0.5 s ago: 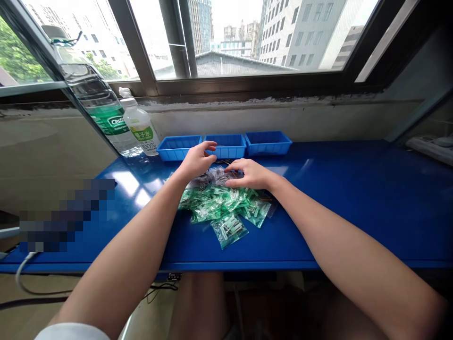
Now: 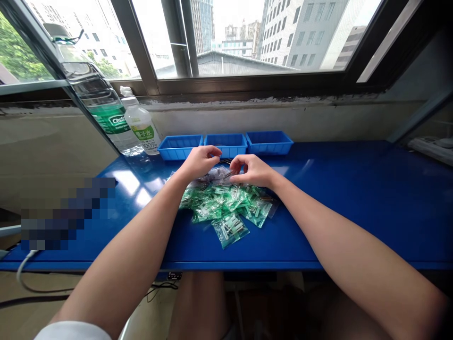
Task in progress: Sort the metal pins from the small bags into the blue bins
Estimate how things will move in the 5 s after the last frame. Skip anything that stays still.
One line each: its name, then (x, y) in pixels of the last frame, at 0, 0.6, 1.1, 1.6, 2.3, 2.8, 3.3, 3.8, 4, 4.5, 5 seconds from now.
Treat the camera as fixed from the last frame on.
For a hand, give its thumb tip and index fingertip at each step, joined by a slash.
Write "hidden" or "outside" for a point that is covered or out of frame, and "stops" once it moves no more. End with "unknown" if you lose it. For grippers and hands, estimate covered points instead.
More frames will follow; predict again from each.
small clear bag of metal pins: (226, 177) (232, 163) (188, 99) hidden hidden hidden hidden hidden hidden hidden hidden
small clear bag of metal pins: hidden hidden hidden hidden (225, 173) (235, 164) (215, 116) (221, 142) stops
left hand: (218, 159)/(222, 156) (227, 165)/(231, 166) (209, 140)/(202, 109) (216, 156)/(218, 145) (218, 163)/(221, 161) (223, 167)/(231, 166) (218, 145)/(216, 123) (210, 154)/(209, 136) (213, 156)/(212, 138) (219, 168)/(219, 162) (222, 167)/(223, 158)
right hand: (231, 179)/(231, 171) (235, 160)/(236, 158) (236, 156)/(237, 157) (235, 162)/(235, 163) (230, 177)/(228, 173) (234, 156)/(235, 165) (243, 142)/(241, 156) (238, 146)/(238, 162) (239, 146)/(238, 161) (230, 172)/(222, 166) (231, 171)/(223, 165)

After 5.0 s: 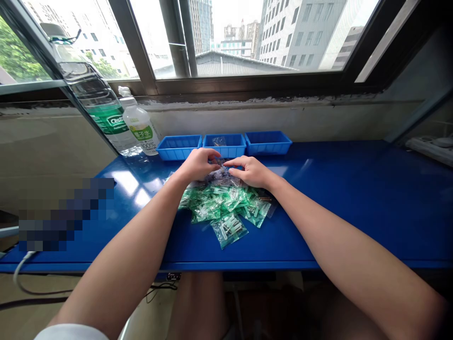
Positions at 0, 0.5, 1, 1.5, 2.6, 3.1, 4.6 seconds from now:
small clear bag of metal pins: (219, 165) (222, 161) (229, 162) (209, 134) hidden hidden hidden
small clear bag of metal pins: hidden hidden hidden hidden hidden (225, 172) (172, 95)
left hand: (220, 167)/(221, 158) (221, 160)/(221, 153) (223, 162)/(226, 163) (208, 138)/(208, 130) (223, 171)/(218, 164) (221, 175)/(224, 166) (204, 139)/(196, 109)
right hand: (229, 171)/(221, 166) (231, 167)/(225, 164) (235, 161)/(228, 154) (236, 158)/(232, 145) (234, 160)/(231, 158) (233, 165)/(230, 165) (233, 170)/(229, 166)

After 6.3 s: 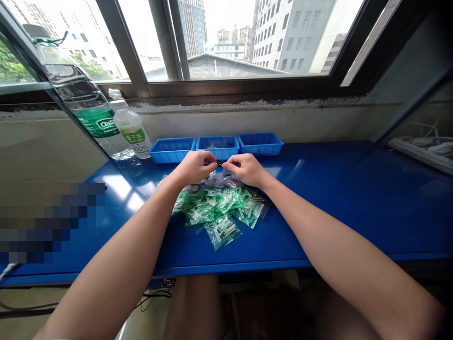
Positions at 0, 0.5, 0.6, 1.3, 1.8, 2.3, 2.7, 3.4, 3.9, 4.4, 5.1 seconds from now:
small clear bag of metal pins: (220, 168) (232, 168) (232, 168) (221, 143) (221, 143) hidden hidden hidden hidden hidden hidden
small clear bag of metal pins: hidden hidden hidden hidden hidden hidden (243, 176) (228, 161) (224, 165) (217, 142) hidden
left hand: (218, 164)/(216, 164) (225, 173)/(231, 170) (225, 172)/(231, 171) (206, 155)/(208, 144) (208, 159)/(209, 155) (210, 162)/(212, 157) (211, 163)/(212, 161) (216, 163)/(219, 161) (219, 164)/(223, 165) (205, 154)/(205, 138) (214, 167)/(217, 165)
right hand: (223, 165)/(227, 172) (227, 153)/(229, 161) (227, 152)/(229, 160) (228, 153)/(232, 165) (235, 148)/(233, 161) (244, 176)/(228, 173) (251, 181)/(239, 176) (235, 161)/(233, 161) (230, 160)/(230, 156) (231, 161)/(231, 161) (229, 182)/(228, 175)

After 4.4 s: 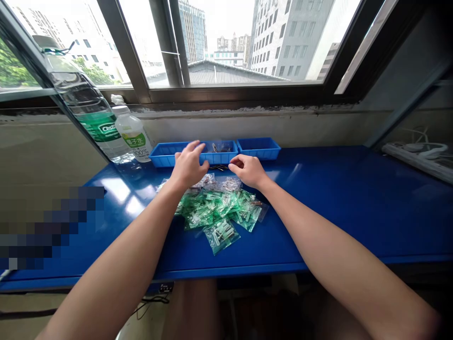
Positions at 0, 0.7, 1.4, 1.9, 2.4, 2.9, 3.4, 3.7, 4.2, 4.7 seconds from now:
small clear bag of metal pins: hidden (222, 181) (222, 179) (230, 166) (165, 105) hidden hidden hidden hidden hidden
small clear bag of metal pins: hidden hidden hidden hidden hidden hidden (223, 181) (223, 181) (231, 172) (229, 165)
left hand: (205, 159)/(205, 142) (214, 171)/(216, 169) (215, 176)/(218, 177) (221, 175)/(228, 173) (195, 147)/(179, 112) (207, 162)/(207, 155) (218, 176)/(221, 174) (217, 177)/(220, 176) (218, 175)/(221, 172) (222, 173)/(227, 172)
right hand: (230, 165)/(230, 165) (228, 186)/(227, 179) (228, 177)/(228, 177) (230, 161)/(232, 163) (232, 156)/(234, 163) (230, 162)/(231, 170) (228, 185)/(230, 181) (228, 184)/(230, 177) (232, 164)/(232, 162) (229, 160)/(232, 158)

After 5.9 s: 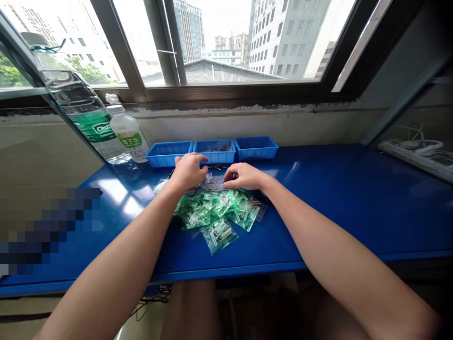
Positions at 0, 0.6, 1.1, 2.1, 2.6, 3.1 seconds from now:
small clear bag of metal pins: hidden (223, 179) (223, 170) hidden hidden hidden
left hand: (207, 165)/(208, 162) (211, 166)/(213, 164) (220, 175)/(224, 174) (206, 162)/(206, 154) (213, 175)/(215, 175) (218, 175)/(219, 175)
right hand: (224, 187)/(226, 182) (224, 185)/(224, 180) (224, 171)/(225, 158) (225, 175)/(225, 170) (226, 187)/(225, 183) (227, 173)/(222, 168)

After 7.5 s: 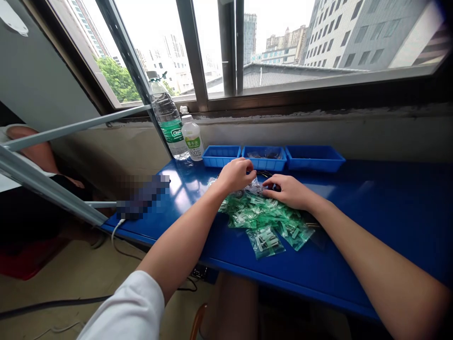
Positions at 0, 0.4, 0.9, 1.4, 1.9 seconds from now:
left hand: (255, 171)/(252, 173) (253, 170)/(254, 173) (254, 178)/(252, 176) (257, 182)/(254, 175) (264, 169)/(263, 167)
right hand: (262, 192)/(261, 187) (264, 190)/(263, 188) (268, 186)/(267, 184) (269, 188)/(267, 185) (271, 184)/(268, 175)

